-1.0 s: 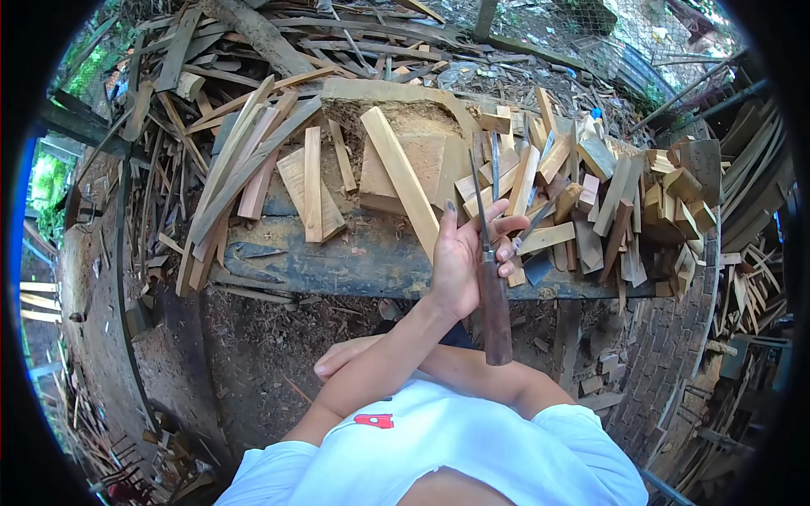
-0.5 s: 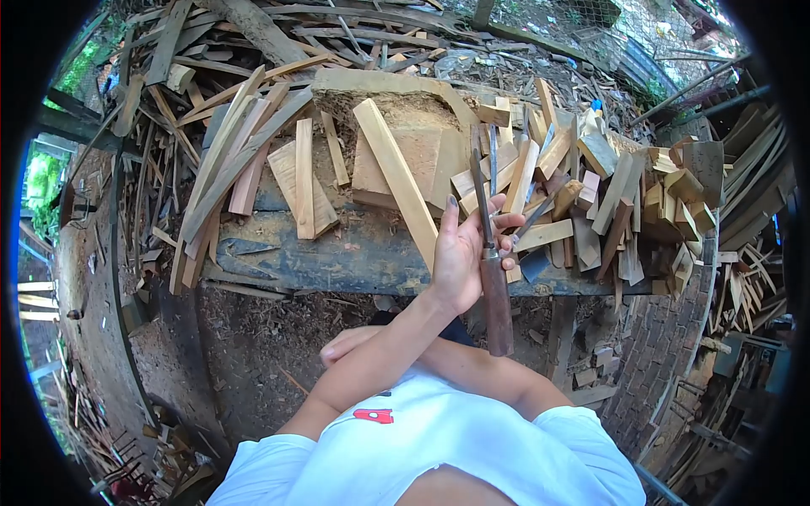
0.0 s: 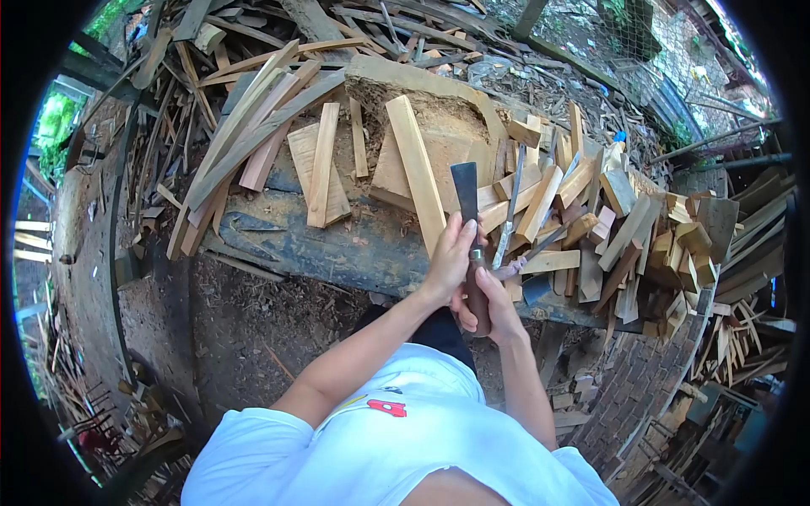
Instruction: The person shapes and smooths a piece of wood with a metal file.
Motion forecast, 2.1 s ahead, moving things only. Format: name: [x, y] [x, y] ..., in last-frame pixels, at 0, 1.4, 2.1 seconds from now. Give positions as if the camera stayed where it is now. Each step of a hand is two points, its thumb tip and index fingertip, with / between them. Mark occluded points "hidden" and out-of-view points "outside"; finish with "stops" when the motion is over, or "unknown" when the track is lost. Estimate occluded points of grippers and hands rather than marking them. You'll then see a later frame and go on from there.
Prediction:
flat metal file with dark wooden handle: [471, 220] [440, 177] [442, 197]
long pale wooden plank: [419, 177] [439, 242] [434, 242]
left hand: [468, 221]/[476, 216] [457, 274]/[467, 285] [449, 276]/[456, 286]
right hand: [484, 268]/[457, 264] [450, 210]/[447, 181] [453, 232]/[457, 202]

